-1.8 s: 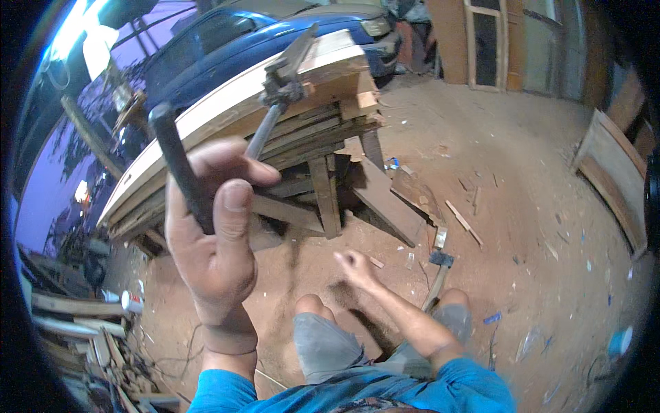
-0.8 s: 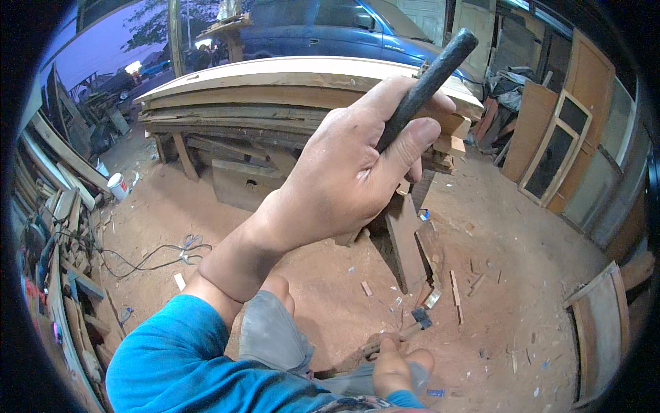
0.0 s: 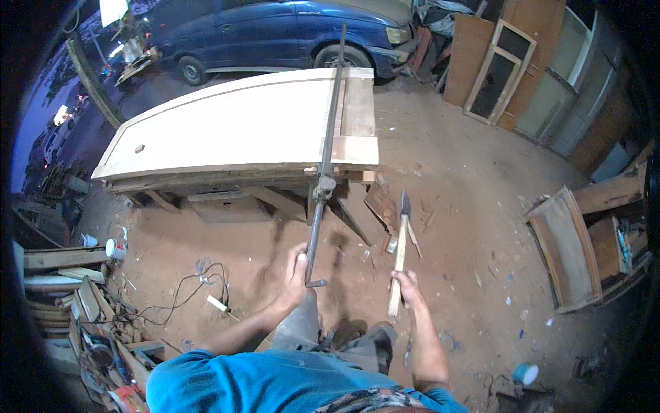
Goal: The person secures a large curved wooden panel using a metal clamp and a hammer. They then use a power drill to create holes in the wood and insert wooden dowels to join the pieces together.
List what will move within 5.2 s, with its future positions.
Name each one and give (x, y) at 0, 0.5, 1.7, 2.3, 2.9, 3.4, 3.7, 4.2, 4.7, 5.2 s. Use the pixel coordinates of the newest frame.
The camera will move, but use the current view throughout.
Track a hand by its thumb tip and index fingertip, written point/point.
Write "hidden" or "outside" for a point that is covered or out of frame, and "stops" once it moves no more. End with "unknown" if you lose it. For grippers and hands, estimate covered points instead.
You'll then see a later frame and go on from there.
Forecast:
long metal bar clamp: (329, 155) (333, 147) (333, 133) stops
wooden-handled hatchet hammer: (400, 253) (412, 195) (508, 171) (560, 171) (454, 166) (477, 156) (457, 114) (431, 129) (432, 156) (429, 160)
left hand: (297, 253)/(310, 254) (324, 261)/(321, 288) (316, 131)/(309, 128) (317, 133)/(310, 129) (315, 133)/(307, 130) stops
right hand: (391, 275)/(391, 272) (403, 207)/(411, 212) (501, 138)/(492, 148) (543, 145)/(537, 152) (443, 154)/(443, 163) (470, 143)/(469, 150) (453, 109)/(445, 114) (422, 125)/(424, 129) (423, 151)/(425, 156) (421, 161)/(423, 164)

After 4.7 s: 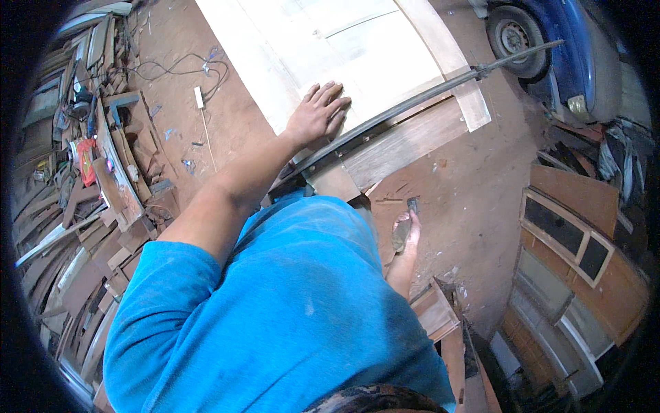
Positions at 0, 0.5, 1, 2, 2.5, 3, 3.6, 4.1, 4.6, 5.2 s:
wooden-handled hatchet hammer: (405, 225) (396, 227) (391, 228) (386, 225) (411, 220) (385, 188) (369, 165) stops
left hand: (343, 114)/(348, 99) (342, 115)/(347, 99) (341, 114)/(346, 98) (340, 114)/(345, 98) (342, 114)/(347, 99) (233, 133)/(233, 123) (222, 189)/(224, 185) (197, 196)/(201, 198) (180, 196)/(181, 200) (146, 132)/(149, 137)
right hand: (413, 209)/(409, 212) (400, 213)/(398, 216) (398, 213)/(394, 216) (388, 208)/(384, 211) (410, 207)/(404, 213) (383, 175)/(378, 184) (346, 172)/(356, 180) (342, 170)/(340, 179) (334, 163)/(349, 173) (354, 175)/(376, 186)

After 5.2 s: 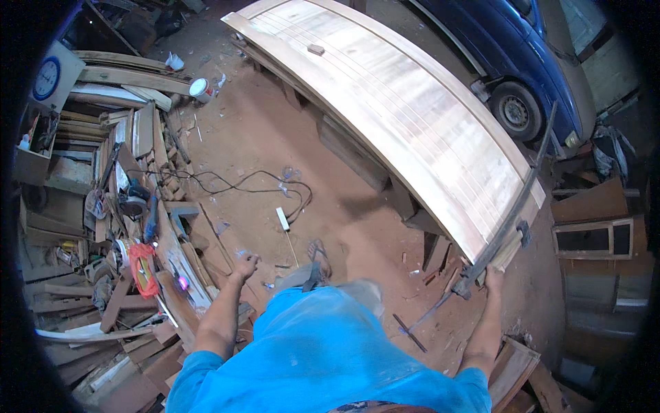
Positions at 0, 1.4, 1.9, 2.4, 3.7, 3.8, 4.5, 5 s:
small wooden block: (316, 50) (313, 49) (304, 50) (297, 28) (292, 23) (292, 23) (288, 22) (255, 3)
left hand: (256, 254)/(257, 260) (233, 87)/(234, 95) (232, 26)/(229, 35) (222, 29)/(235, 33) (260, 25)/(260, 22) (261, 25)/(261, 22) (232, 18)/(230, 24) (236, 25)/(235, 29)
right hand: (488, 263)/(497, 266) (317, 60)/(326, 52) (310, 53)/(317, 56) (300, 32)/(305, 34) (294, 27)/(300, 31) (294, 27)/(300, 31) (289, 26)/(295, 29) (258, 9)/(263, 6)

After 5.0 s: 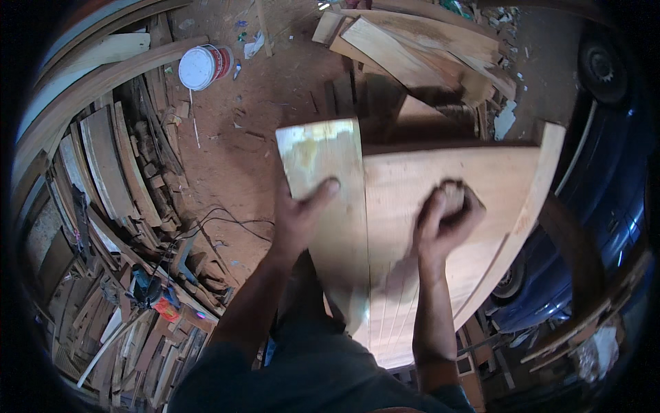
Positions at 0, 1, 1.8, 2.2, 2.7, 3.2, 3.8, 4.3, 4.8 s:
small wooden block: (452, 196) (459, 211) (456, 195) (453, 190) (451, 241) (448, 271) (442, 270) (437, 274) (425, 279)
left hand: (331, 186)/(323, 168) (329, 216)/(313, 196) (323, 177)/(315, 161) (319, 169)/(301, 143) (327, 158)/(309, 132) (318, 133)/(293, 105) (392, 179)/(394, 141) (510, 185)/(529, 157) (468, 178)/(478, 138)
right hand: (437, 195)/(460, 184) (450, 211)/(473, 197) (439, 190)/(467, 186) (439, 183)/(464, 180) (438, 206)/(465, 199) (441, 268)/(458, 264) (437, 267)/(453, 264) (430, 268)/(448, 267) (416, 272)/(420, 274)

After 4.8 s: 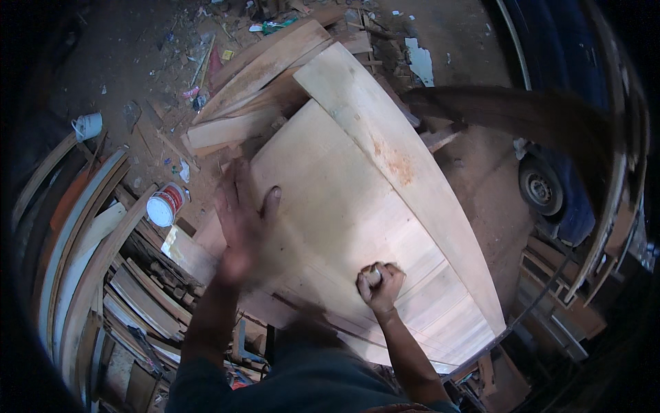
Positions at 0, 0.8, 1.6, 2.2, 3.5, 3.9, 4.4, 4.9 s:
small wooden block: (373, 277) (382, 293) (380, 292) (370, 283) (391, 352) (354, 360) (308, 371) (273, 384)
left hand: (276, 189)/(247, 160) (284, 204)/(248, 176) (277, 201)/(239, 175) (286, 199)/(245, 161) (253, 155)/(237, 129) (321, 287)/(316, 267) (373, 337)/(375, 330) (389, 357)/(388, 357)
right hand: (358, 276)/(366, 275) (363, 293)/(373, 288) (359, 296)/(374, 280) (355, 283)/(374, 271) (389, 353)/(390, 351) (356, 360)/(354, 357) (313, 373)/(309, 367) (273, 387)/(267, 381)

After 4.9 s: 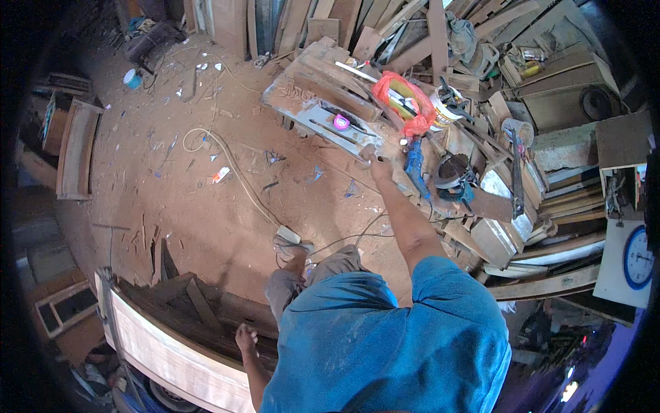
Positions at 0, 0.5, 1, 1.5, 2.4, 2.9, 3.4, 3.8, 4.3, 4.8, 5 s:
wooden-handled hatchet hammer: hidden hidden hidden (99, 303) (99, 303) (104, 303) (111, 336) (144, 353) stops
blue power drill: (416, 165) (413, 171) (407, 164) (181, 218) (100, 260) (82, 237) (77, 266) (81, 279) (114, 329) (115, 323) (115, 323)
left hand: (242, 323)/(247, 327) (233, 269)/(230, 267) (265, 199)/(260, 202) (142, 209)/(155, 203) (84, 272)/(87, 271) (98, 295)/(107, 313) (107, 331)/(110, 332) (143, 350)/(146, 351) (144, 372)/(144, 374) (83, 269)/(84, 266) (90, 215)/(92, 213)
right hand: (371, 155)/(377, 159) (406, 195)/(414, 184) (408, 183)/(418, 179) (223, 219)/(203, 210) (112, 234)/(100, 237) (88, 234)/(90, 234) (77, 266)/(81, 264) (77, 278)/(80, 275) (111, 320)/(116, 320) (109, 271)/(118, 269) (140, 233)/(146, 229)

